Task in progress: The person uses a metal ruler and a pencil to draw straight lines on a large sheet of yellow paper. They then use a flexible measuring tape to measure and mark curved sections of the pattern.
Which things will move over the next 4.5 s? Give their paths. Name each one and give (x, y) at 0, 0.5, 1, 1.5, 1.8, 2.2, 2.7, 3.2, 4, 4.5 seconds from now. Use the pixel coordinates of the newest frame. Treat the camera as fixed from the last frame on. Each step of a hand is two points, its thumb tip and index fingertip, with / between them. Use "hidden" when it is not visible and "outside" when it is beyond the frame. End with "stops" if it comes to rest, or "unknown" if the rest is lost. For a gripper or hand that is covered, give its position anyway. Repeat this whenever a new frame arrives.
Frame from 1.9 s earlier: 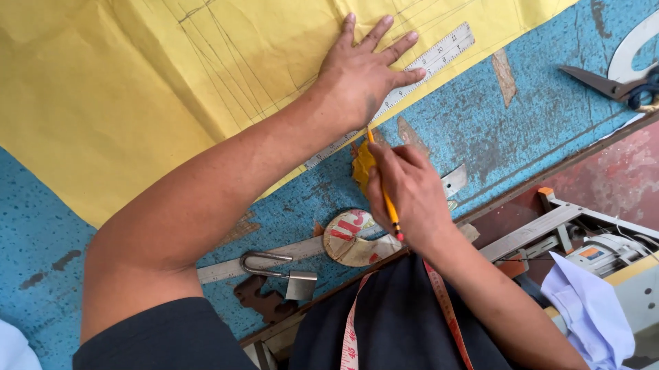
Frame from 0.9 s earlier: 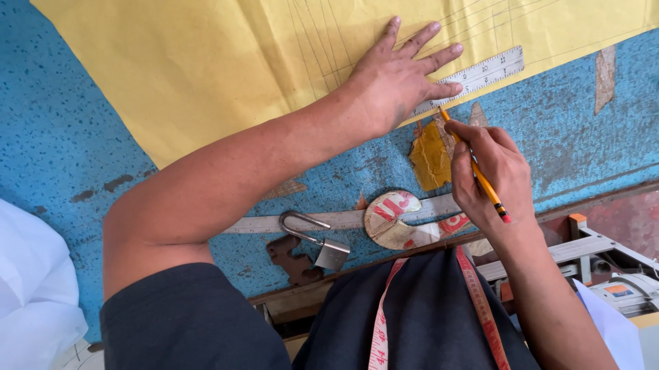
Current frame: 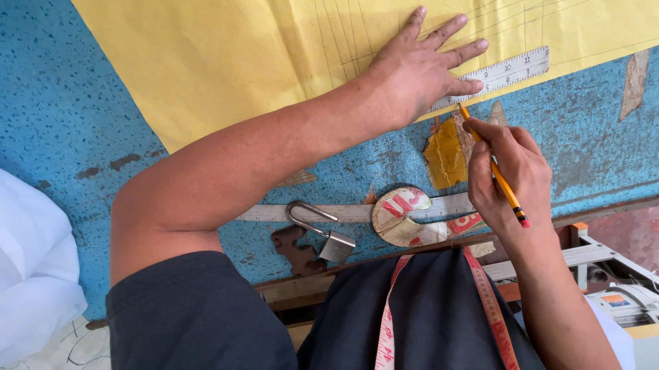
short metal ruler: (449, 95) (450, 95) (450, 96) (448, 96) (443, 99) (452, 118) (464, 145) (506, 19) (516, 17) (517, 18)
yellow pencil: (494, 166) (405, 192) (405, 187) (420, 182) outside (634, 206) (633, 193) outside outside outside
left hand: (416, 104)/(480, 90) (417, 95)/(481, 86) (416, 97)/(481, 89) (411, 102)/(480, 89) (393, 104)/(479, 87) (481, 192)/(514, 125) (477, 160)/(488, 138) (510, 20)/outside (525, 61)/outside (527, 59)/outside
right hand: (485, 144)/(467, 126) (385, 176)/(368, 153) (383, 174)/(364, 154) (401, 168)/(379, 147) (649, 134)/(623, 114) (632, 190)/(633, 161) (623, 178)/(641, 149) outside outside (652, 8)/outside

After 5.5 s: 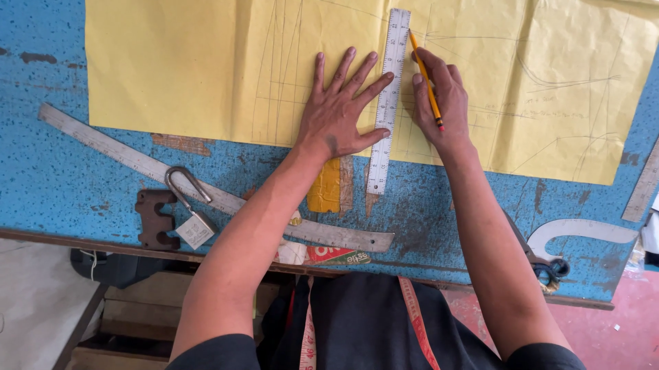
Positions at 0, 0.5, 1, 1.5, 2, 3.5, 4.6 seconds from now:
short metal ruler: (388, 102) (388, 103) (380, 101) (379, 100) (377, 100) (382, 192) (382, 192)
yellow pencil: (426, 81) (418, 108) (423, 114) (412, 77) (408, 79) (518, 205) (459, 247)
left hand: (388, 133)/(392, 72) (388, 135)/(392, 73) (381, 132)/(384, 70) (378, 131)/(383, 70) (378, 133)/(381, 72) (374, 127)/(370, 79) (367, 122)/(360, 74)
right hand: (416, 74)/(419, 51) (411, 104)/(408, 82) (418, 110)/(419, 85) (404, 74)/(407, 49) (399, 81)/(402, 52) (493, 206)/(519, 181) (435, 240)/(467, 221)

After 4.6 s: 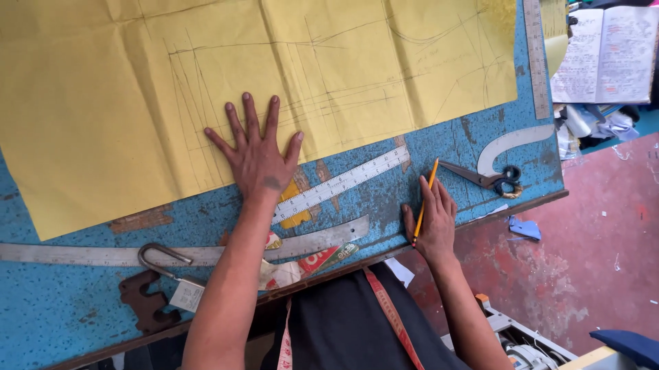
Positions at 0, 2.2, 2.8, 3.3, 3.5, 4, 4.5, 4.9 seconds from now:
yellow pencil: (425, 201) (423, 233) stops
pink measuring tape: hidden (565, 229) (471, 95) (508, 112) (506, 97) (523, 97) (481, 87) (464, 93)
left hand: (300, 132)/(276, 97) outside (426, 150)/(403, 123) (466, 167)/(463, 171) (444, 167)/(438, 168) (490, 128)/(476, 126) (424, 58)/(424, 57) (394, 57)/(404, 51)
right hand: (404, 205)/(421, 177) outside (544, 143)/(540, 147) (554, 74)/(560, 82) (580, 71)/(586, 83) (549, 100)/(561, 88) (465, 70)/(462, 68) (456, 67)/(456, 62)

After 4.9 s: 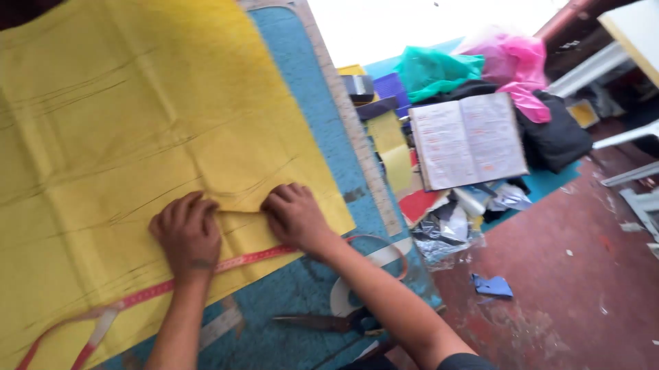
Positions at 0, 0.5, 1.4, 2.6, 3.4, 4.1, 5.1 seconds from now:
pink measuring tape: (250, 258) (257, 255) (265, 251) (272, 250) (258, 260) (245, 263) (240, 263)
long L-shaped metal ruler: (342, 103) (342, 103) (342, 103) (420, 98) (322, 117) (340, 142) (340, 142)
left hand: (207, 211)/(216, 204) (211, 207)/(214, 200) (211, 209)/(219, 204) (211, 209)/(216, 203) (213, 213)/(222, 203) (214, 198)/(221, 199) (206, 199)/(209, 188)
right hand: (271, 213)/(268, 208) (266, 215)/(264, 202) (273, 130)/(275, 100) (420, 175)/(431, 172) (360, 207)/(366, 189) (254, 206)/(253, 206) (249, 216)/(248, 208)

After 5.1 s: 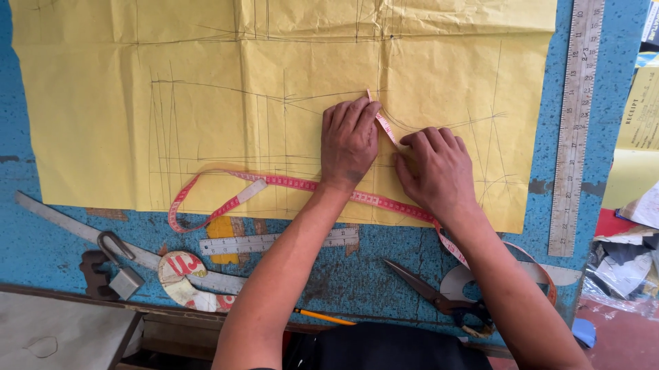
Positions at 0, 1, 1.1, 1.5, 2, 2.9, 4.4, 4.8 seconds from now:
pink measuring tape: (373, 200) (374, 200) (374, 200) (375, 202) (376, 202) (383, 203) (408, 211) (416, 212)
left hand: (368, 116)/(379, 105) (367, 116)/(378, 104) (368, 116)/(378, 104) (367, 116)/(376, 105) (369, 116)/(378, 101) (396, 136)/(400, 128) (423, 136)/(420, 137) (422, 136)/(420, 137)
right hand: (402, 155)/(407, 146) (410, 146)/(410, 147) (410, 146)/(410, 147) (411, 143)/(411, 143) (416, 143)/(414, 143) (414, 141)/(415, 142) (489, 130)/(484, 128) (493, 131)/(482, 132)

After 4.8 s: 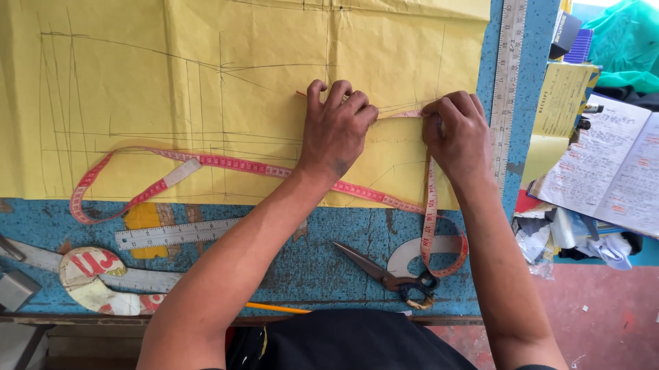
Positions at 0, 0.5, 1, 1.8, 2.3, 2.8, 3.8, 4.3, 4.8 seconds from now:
pink measuring tape: (366, 193) (355, 190) (326, 184) (324, 183) (323, 184) (324, 185) (346, 190) (355, 192) (357, 190)
left hand: (372, 117)/(370, 117) (368, 116)/(366, 120) (314, 80)/(328, 69) (314, 87)/(330, 79) (316, 92)/(331, 84) (319, 90)/(329, 84) (356, 109)/(357, 112) (354, 109)/(357, 113) (348, 108)/(356, 113)
right hand: (436, 113)/(427, 114) (433, 117)/(425, 115) (345, 103)/(346, 98) (334, 128)/(339, 121) (346, 137)/(350, 132) (366, 125)/(364, 124) (382, 121)/(378, 121) (450, 109)/(443, 108) (457, 106)/(450, 111)

